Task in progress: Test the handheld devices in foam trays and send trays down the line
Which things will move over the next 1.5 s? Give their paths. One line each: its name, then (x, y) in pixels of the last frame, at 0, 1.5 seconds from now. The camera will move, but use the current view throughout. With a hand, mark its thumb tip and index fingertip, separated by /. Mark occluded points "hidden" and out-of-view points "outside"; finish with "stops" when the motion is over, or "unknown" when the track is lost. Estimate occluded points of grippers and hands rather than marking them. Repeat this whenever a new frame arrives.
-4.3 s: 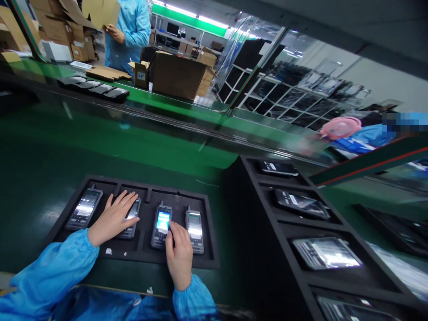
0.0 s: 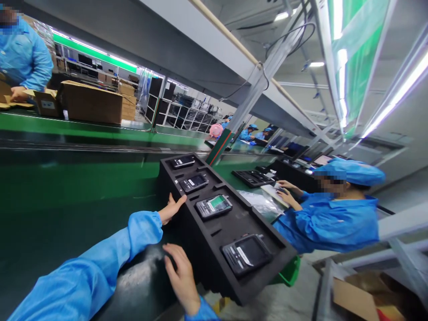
right hand: (170, 262)/(170, 252) (175, 216)/(177, 212)

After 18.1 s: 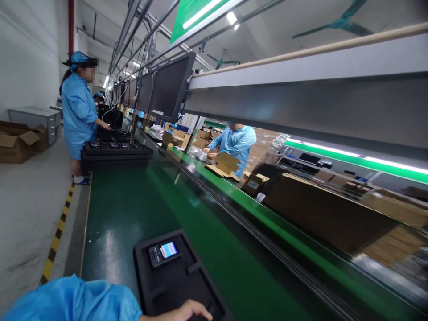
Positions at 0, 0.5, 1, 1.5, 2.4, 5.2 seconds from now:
black handheld device: hidden outside (190, 306) (180, 313) stops

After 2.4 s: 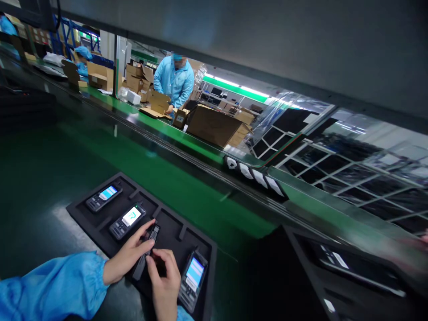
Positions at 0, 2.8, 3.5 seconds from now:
black handheld device: (146, 250) (163, 248) (160, 244)
black handheld device: (193, 279) (191, 282) (176, 276)
left hand: (153, 238)/(153, 221) (163, 258)/(170, 235) (172, 293)/(175, 244)
right hand: (151, 256)/(150, 252) (203, 250)/(199, 254) (178, 246)/(180, 246)

